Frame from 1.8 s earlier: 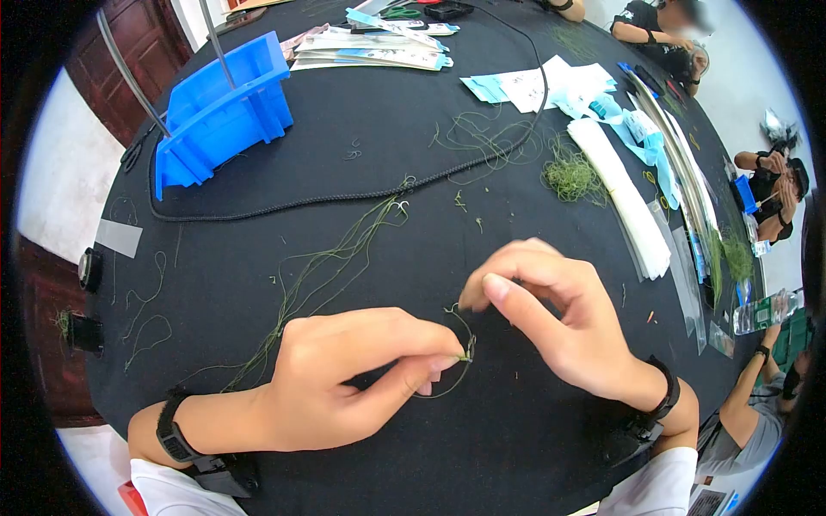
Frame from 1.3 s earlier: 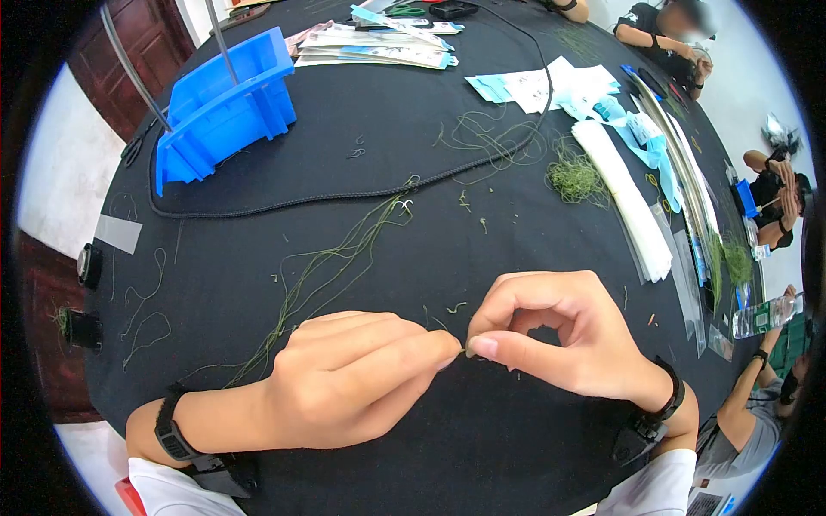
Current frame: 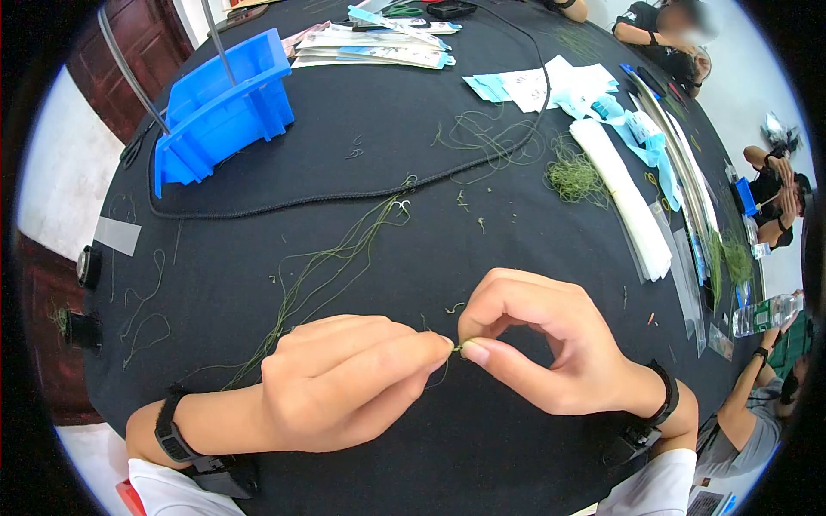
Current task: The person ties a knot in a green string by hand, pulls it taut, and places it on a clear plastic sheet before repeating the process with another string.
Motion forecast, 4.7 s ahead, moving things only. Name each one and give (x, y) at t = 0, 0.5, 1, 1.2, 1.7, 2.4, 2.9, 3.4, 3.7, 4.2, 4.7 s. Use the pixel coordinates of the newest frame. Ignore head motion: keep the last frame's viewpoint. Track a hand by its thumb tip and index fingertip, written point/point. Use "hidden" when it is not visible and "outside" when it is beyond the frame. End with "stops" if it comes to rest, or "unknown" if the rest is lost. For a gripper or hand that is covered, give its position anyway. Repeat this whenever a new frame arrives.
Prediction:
green string: (457, 350) (455, 351) (451, 349) (452, 349) (452, 337) (450, 318) (470, 325) (504, 297) (471, 360) (468, 383) (470, 388)
left hand: (421, 359)/(442, 344) (423, 355)/(443, 345) (431, 350)/(436, 350) (434, 350)/(438, 350) (430, 339)/(437, 332) (420, 330)/(418, 322) (444, 359)/(449, 356) (458, 388)/(457, 345) (453, 374)/(458, 327) (453, 389)/(450, 377) (454, 396)/(450, 391)
right hand: (469, 349)/(474, 342) (468, 355)/(464, 345) (476, 352)/(471, 335) (472, 347)/(469, 333) (477, 336)/(479, 329) (483, 319)/(478, 308) (500, 298)/(482, 306) (548, 256)/(519, 264) (484, 351)/(468, 351) (475, 374)/(471, 371) (485, 382)/(483, 375)

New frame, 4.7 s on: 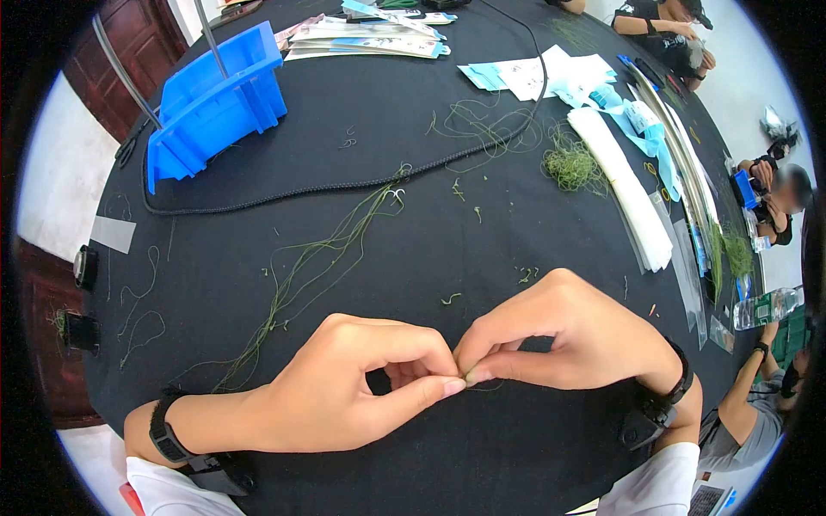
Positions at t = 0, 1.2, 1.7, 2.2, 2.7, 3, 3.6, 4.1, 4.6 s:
green string: (467, 382) (512, 280) (536, 267) (548, 263) (558, 249) (570, 239) (525, 246) (481, 358) (441, 354)
left hand: (451, 390)/(447, 386) (450, 380)/(443, 382) (449, 386)/(444, 386) (450, 382)/(443, 385) (444, 368)/(445, 359) (443, 366)/(446, 358) (326, 379)/(315, 395) (352, 420)/(350, 424) (397, 412)/(396, 412)
right hand: (483, 376)/(480, 368) (592, 165)/(593, 164) (616, 144)/(616, 144) (640, 135)/(639, 135) (656, 128)/(654, 129) (670, 122)/(668, 124) (686, 163)/(687, 165) (603, 303)/(604, 295) (524, 309)/(525, 293)

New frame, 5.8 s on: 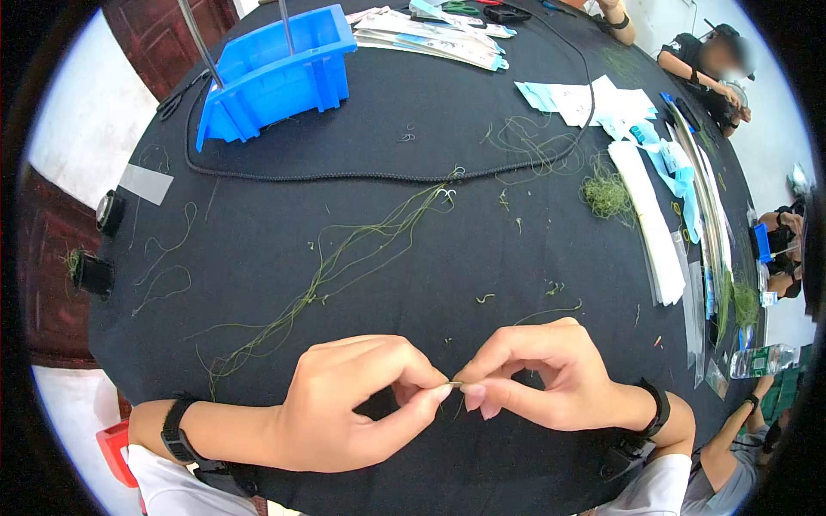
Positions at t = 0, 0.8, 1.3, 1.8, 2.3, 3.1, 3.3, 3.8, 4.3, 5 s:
green string: (460, 386) (472, 379) (470, 381) (461, 387) (516, 307) (465, 365) (335, 302) (155, 201) (180, 192) (186, 200)
left hand: (437, 393)/(432, 386) (445, 383)/(447, 381) (451, 389)/(455, 379) (445, 390)/(441, 384) (420, 330)/(419, 329) (396, 398)/(410, 388) (274, 364)/(290, 357) (121, 237)/(127, 236) (144, 216)/(141, 214) (148, 216)/(144, 213)
right hand: (479, 387)/(468, 389) (483, 377)/(477, 375) (478, 376)/(476, 373) (474, 385)/(477, 378) (615, 275)/(610, 279) (521, 219)/(520, 225) (401, 202)/(437, 210) (170, 165)/(176, 166) (213, 166)/(210, 169) (218, 169)/(216, 171)

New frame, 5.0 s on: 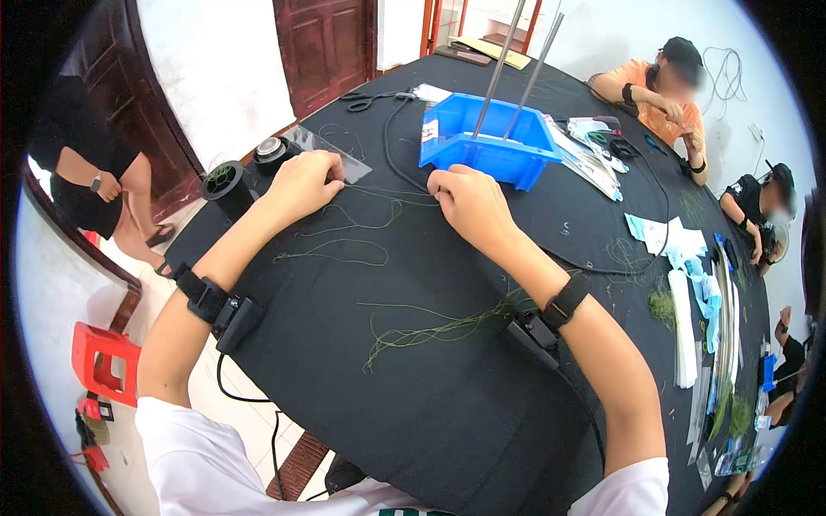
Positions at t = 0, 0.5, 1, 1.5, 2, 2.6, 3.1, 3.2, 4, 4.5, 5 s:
green string: hidden hidden hidden hidden (562, 279) (571, 280) (594, 299) (601, 304) (607, 322) stops
left hand: (337, 185)/(333, 180) (339, 187)/(337, 177) (494, 288)/(494, 274) (561, 246)/(558, 235) (571, 228)/(560, 220) (587, 238)/(582, 237) (590, 285)/(585, 285) (594, 294)/(589, 294) (605, 318)/(600, 322) stops
right hand: (442, 190)/(438, 190) (540, 225)/(538, 222) (639, 296)/(642, 291) (594, 287)/(594, 282) (598, 290)/(601, 285) (605, 287)/(605, 278) (608, 304)/(614, 298) (613, 312)/(619, 306) (614, 326)/(618, 322) stops

